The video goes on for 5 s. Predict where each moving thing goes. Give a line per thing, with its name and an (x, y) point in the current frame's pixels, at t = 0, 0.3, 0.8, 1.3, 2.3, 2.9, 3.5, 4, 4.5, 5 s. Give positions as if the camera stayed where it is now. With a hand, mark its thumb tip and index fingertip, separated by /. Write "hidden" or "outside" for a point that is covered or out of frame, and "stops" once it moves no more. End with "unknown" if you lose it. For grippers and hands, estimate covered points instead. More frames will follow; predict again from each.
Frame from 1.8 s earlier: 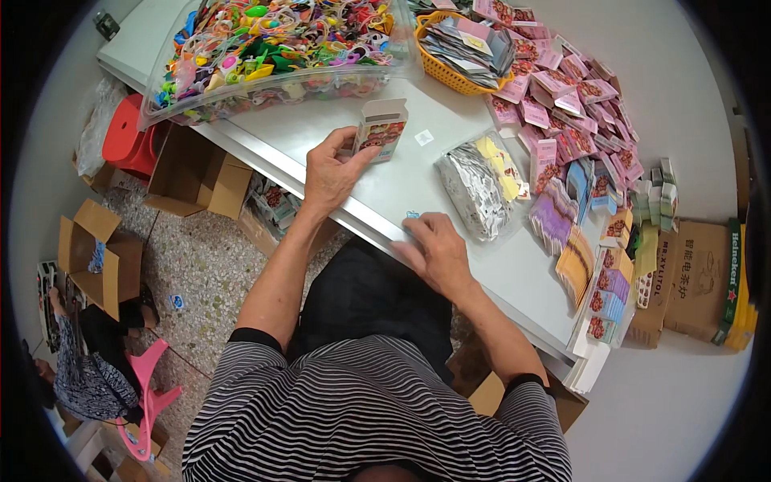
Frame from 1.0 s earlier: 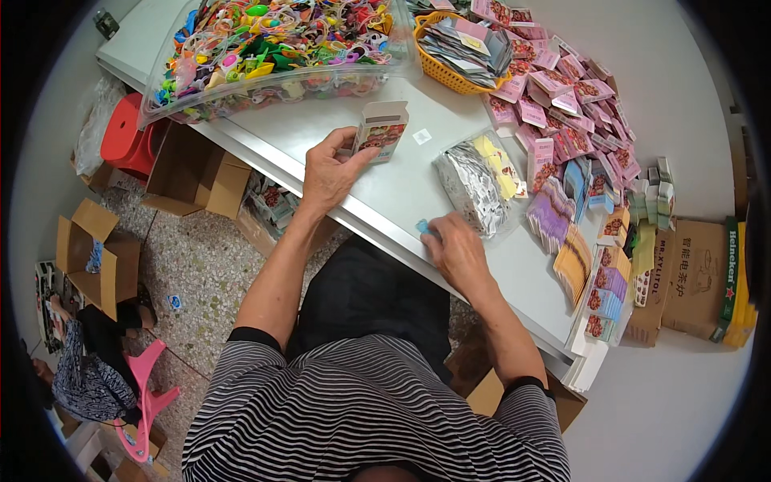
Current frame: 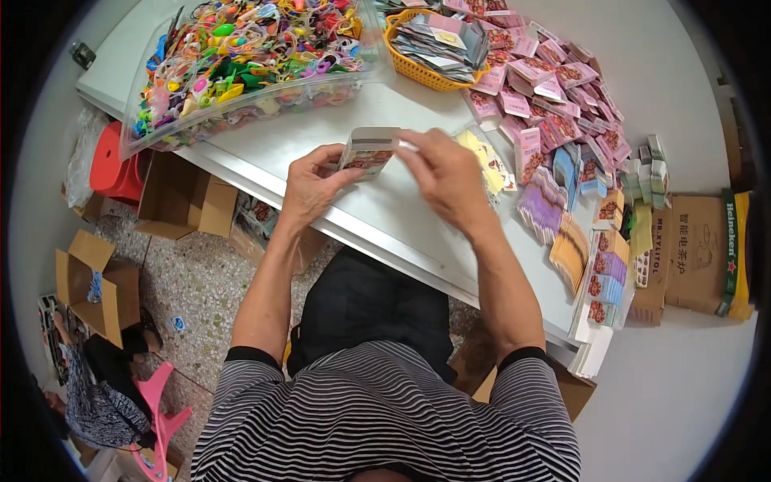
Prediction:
small green printed carton: (369, 153) (372, 152) (380, 151) (385, 149) (381, 156) (377, 158) (372, 148) (375, 149) (378, 150) (379, 155)
yellow-backed sticker: hidden hidden hidden (501, 158) (510, 155) (398, 158) hidden hidden hidden hidden
small white sachet: hidden hidden hidden hidden hidden hidden hidden hidden (480, 147) (421, 140)
left hand: (359, 171)/(354, 150) (364, 171)/(358, 150) (373, 170)/(366, 148) (378, 168)/(370, 146) (369, 174)/(366, 152) (363, 173)/(362, 152) (357, 170)/(356, 146) unknown
right hand: (408, 152)/(403, 141) (499, 163)/(501, 146) (496, 173)/(499, 157) (501, 170)/(507, 171) (519, 154)/(518, 156) (411, 165)/(409, 154) (472, 154)/(473, 148) (472, 151)/(472, 145) (487, 151)/(486, 146) (439, 150)/(438, 144)

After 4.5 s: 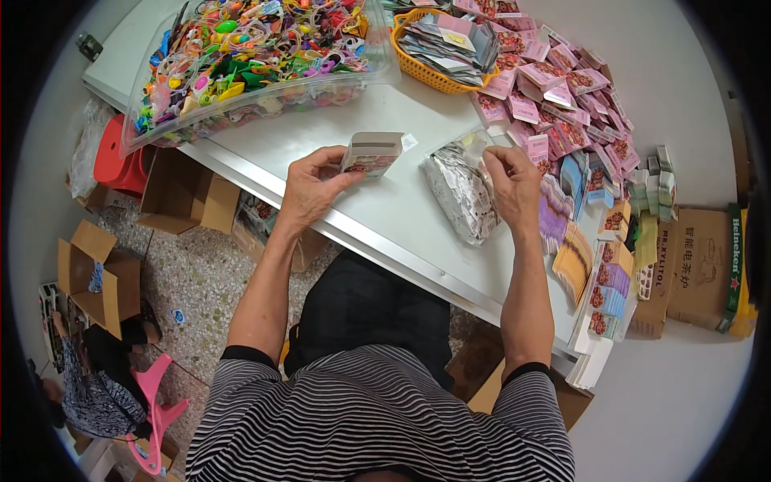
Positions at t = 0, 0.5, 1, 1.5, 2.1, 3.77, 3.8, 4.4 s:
small green printed carton: (372, 155) (374, 160) (373, 161) (378, 194) (372, 191) (380, 175) (385, 174) (582, 245)
small white sachet: (479, 153) (414, 148) hidden hidden hidden hidden hidden hidden
left hand: (359, 175)/(357, 152) (359, 181)/(356, 157) (355, 182)/(354, 160) (358, 214)/(360, 189) (351, 183)/(361, 178) (367, 188)/(374, 174) (368, 186)/(376, 173) (410, 175)/(403, 154)
right hand: (486, 158)/(486, 152) (433, 158)/(432, 152) (415, 165)/(413, 144) (400, 193)/(388, 185) (387, 191)/(382, 181) (391, 199)/(390, 181) (393, 198)/(392, 180) (608, 273)/(620, 269)

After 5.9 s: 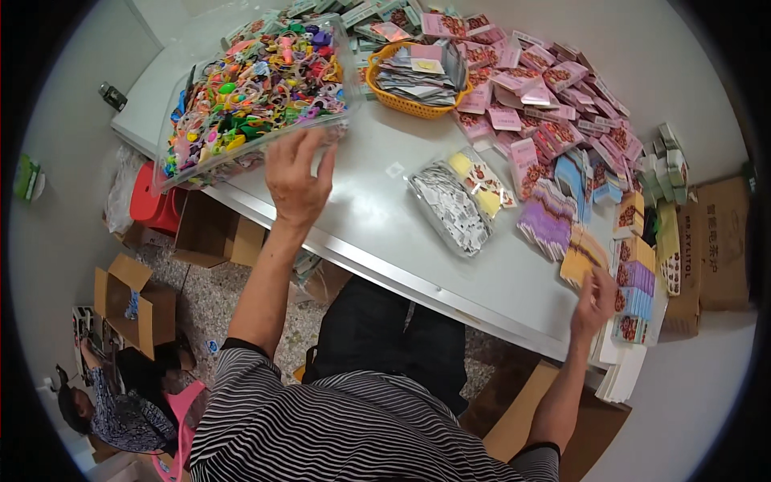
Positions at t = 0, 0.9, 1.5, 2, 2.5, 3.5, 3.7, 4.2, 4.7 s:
small green printed carton: hidden (342, 66) (328, 107) (301, 157) (291, 175) (311, 166) (316, 177) (319, 183) (322, 170)
flat gray card packet: hidden hidden hidden hidden hidden (338, 106) (307, 143) (311, 159) hidden
left hand: (330, 151)/(320, 128) (247, 115)/(247, 105) (237, 121)/(236, 111) (261, 183)/(264, 175) (289, 179)/(282, 163) (304, 175)/(304, 153) (309, 185)/(311, 166) (313, 193)/(314, 175) (316, 178)/(315, 162)
right hand: (589, 277)/(596, 268) (329, 106)/(330, 88) (313, 156)/(320, 126) (304, 171)/(309, 156) (335, 142)/(338, 132) (348, 97)/(352, 102) (319, 136)/(324, 140) (322, 149)/(321, 138) (389, 125)/(389, 109)

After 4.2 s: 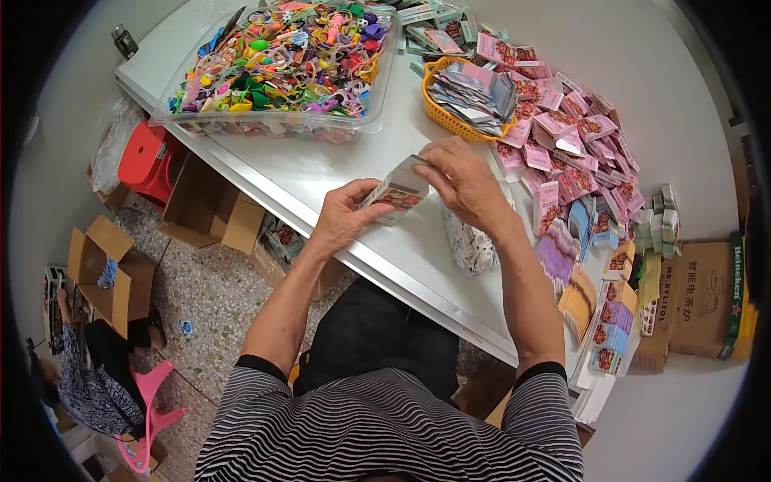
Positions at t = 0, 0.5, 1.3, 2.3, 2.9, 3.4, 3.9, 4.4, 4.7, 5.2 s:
small green printed carton: (395, 199) (399, 186) (413, 189) (416, 204) (397, 193) (412, 194) (410, 195) stops
yellow-backed sticker: hidden hidden (512, 188) (436, 187) hidden hidden hidden hidden hidden hidden
small white sachet: hidden hidden hidden hidden hidden hidden (512, 192) (515, 195) (510, 195) (500, 176)
left hand: (388, 209)/(388, 188) (393, 193)/(390, 173) (407, 195)/(404, 178) (408, 212)/(407, 193) (390, 204)/(389, 184) (406, 204)/(403, 185) (401, 202)/(400, 182) stops
right hand: (424, 170)/(423, 156) (490, 162)/(489, 143) (516, 191)/(520, 195) (450, 197)/(448, 193) (491, 201)/(494, 190) (495, 205)/(495, 198) (508, 203)/(509, 200) (513, 201)/(510, 201) (509, 202)/(507, 205) (500, 185)/(495, 187)

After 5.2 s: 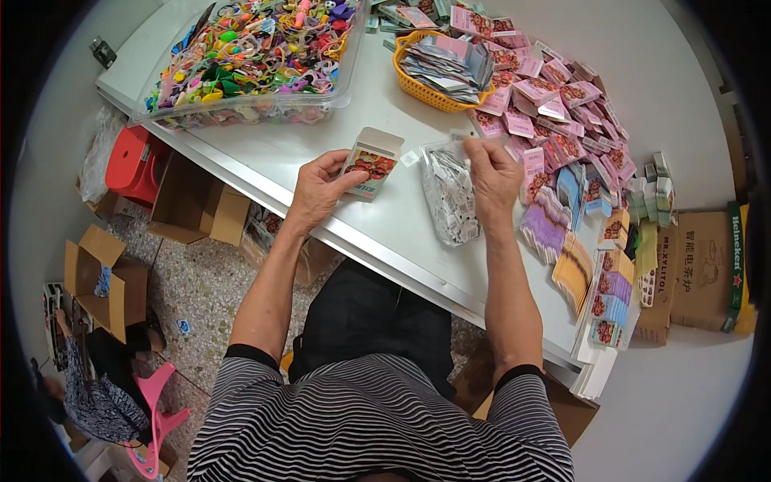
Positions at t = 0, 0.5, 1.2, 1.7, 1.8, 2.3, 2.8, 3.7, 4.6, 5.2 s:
small green printed carton: (371, 164) (358, 162) (337, 158) (322, 153) (322, 153) (327, 153) (320, 152) (321, 158) (316, 152) (335, 158)
small white sachet: (467, 133) (367, 133) hidden hidden hidden hidden hidden hidden hidden hidden
pale pink plastic toy: hidden hidden hidden (274, 63) (275, 53) (287, 45) (308, 33) hidden hidden hidden
thin red plastic toy: hidden hidden hidden hidden hidden hidden hidden hidden (304, 60) (328, 144)
left hand: (362, 174)/(362, 155) (349, 172)/(351, 153) (328, 170)/(331, 154) (316, 165)/(319, 146) (314, 166)/(318, 147) (319, 166)/(322, 150) (311, 166)/(315, 150) (316, 167)/(322, 150) (308, 165)/(312, 148) (326, 172)/(329, 154)
right hand: (468, 142)/(464, 144) (370, 142)/(371, 136) (292, 74)/(298, 64) (274, 55)/(284, 55) (279, 40)/(283, 43) (284, 27)/(284, 24) outside (304, 139)/(296, 128) (322, 46)/(325, 45) (342, 134)/(345, 131)

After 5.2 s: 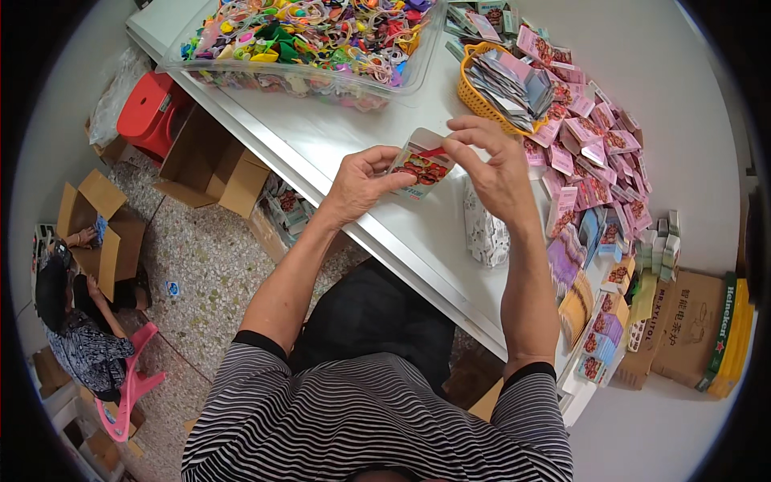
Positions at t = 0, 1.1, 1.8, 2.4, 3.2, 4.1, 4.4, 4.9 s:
small green printed carton: (422, 165) (425, 179) (423, 177) (419, 174) (442, 180) (626, 366) (616, 367) (624, 376)
left hand: (411, 178)/(413, 158) (405, 193)/(411, 163) (416, 169)/(419, 159) (407, 168)/(412, 152) (416, 183)/(425, 169) (483, 197)/(474, 188) (468, 196)/(462, 187) (544, 165)/(544, 146)
right hand: (451, 147)/(450, 144) (448, 179)/(440, 166) (439, 179)/(431, 163) (438, 179)/(435, 166) (444, 194)/(446, 180) (626, 371)/(628, 370) (615, 370)/(617, 368) (614, 382)/(619, 380)

